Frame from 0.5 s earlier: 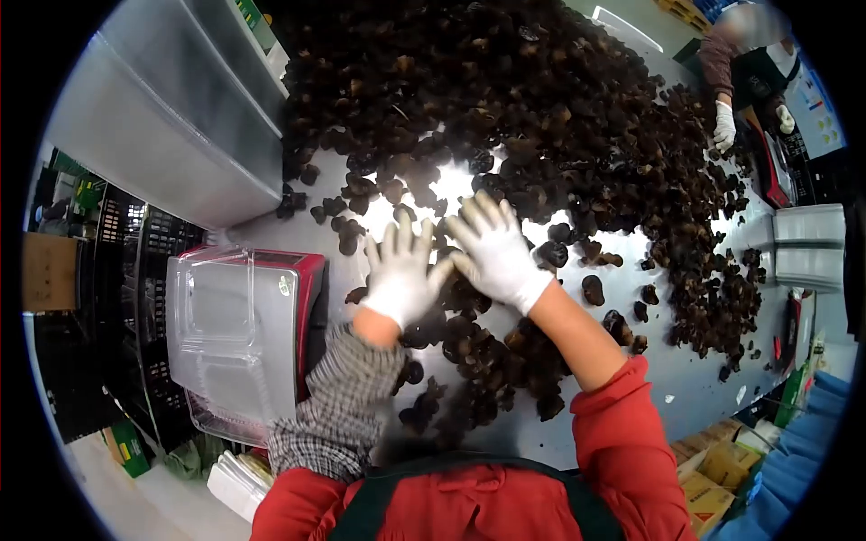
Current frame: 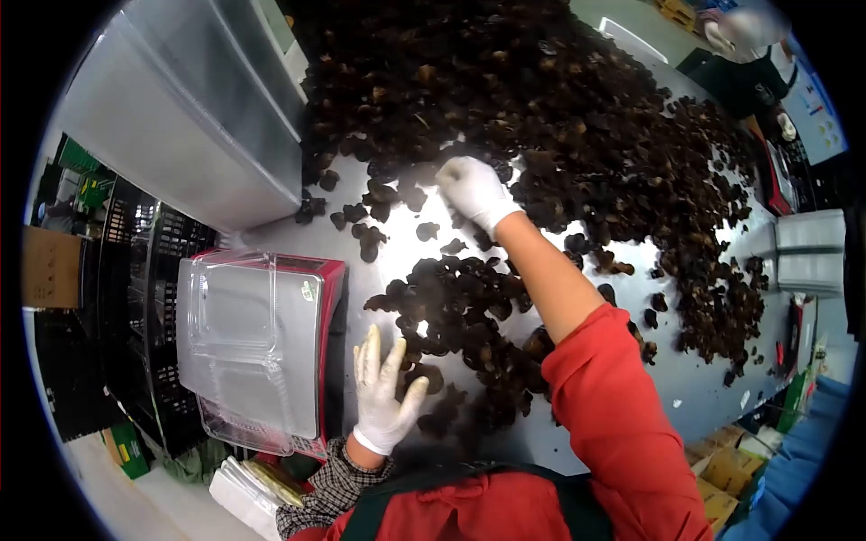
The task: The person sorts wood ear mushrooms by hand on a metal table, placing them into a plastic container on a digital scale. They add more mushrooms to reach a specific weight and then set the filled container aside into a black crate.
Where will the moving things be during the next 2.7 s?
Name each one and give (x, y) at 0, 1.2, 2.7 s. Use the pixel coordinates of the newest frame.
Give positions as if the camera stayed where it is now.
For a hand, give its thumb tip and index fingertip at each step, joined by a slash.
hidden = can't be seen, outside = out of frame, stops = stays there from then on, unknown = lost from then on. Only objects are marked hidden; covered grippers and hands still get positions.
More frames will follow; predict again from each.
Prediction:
small heap of dark wood ear mushrooms: (463, 331) (489, 395) (504, 386)
left hand: (424, 381)/(402, 338) (434, 403)/(428, 377) (456, 399)/(454, 400)
right hand: (449, 178)/(448, 179) (519, 400)/(517, 382) (535, 254)/(533, 246)

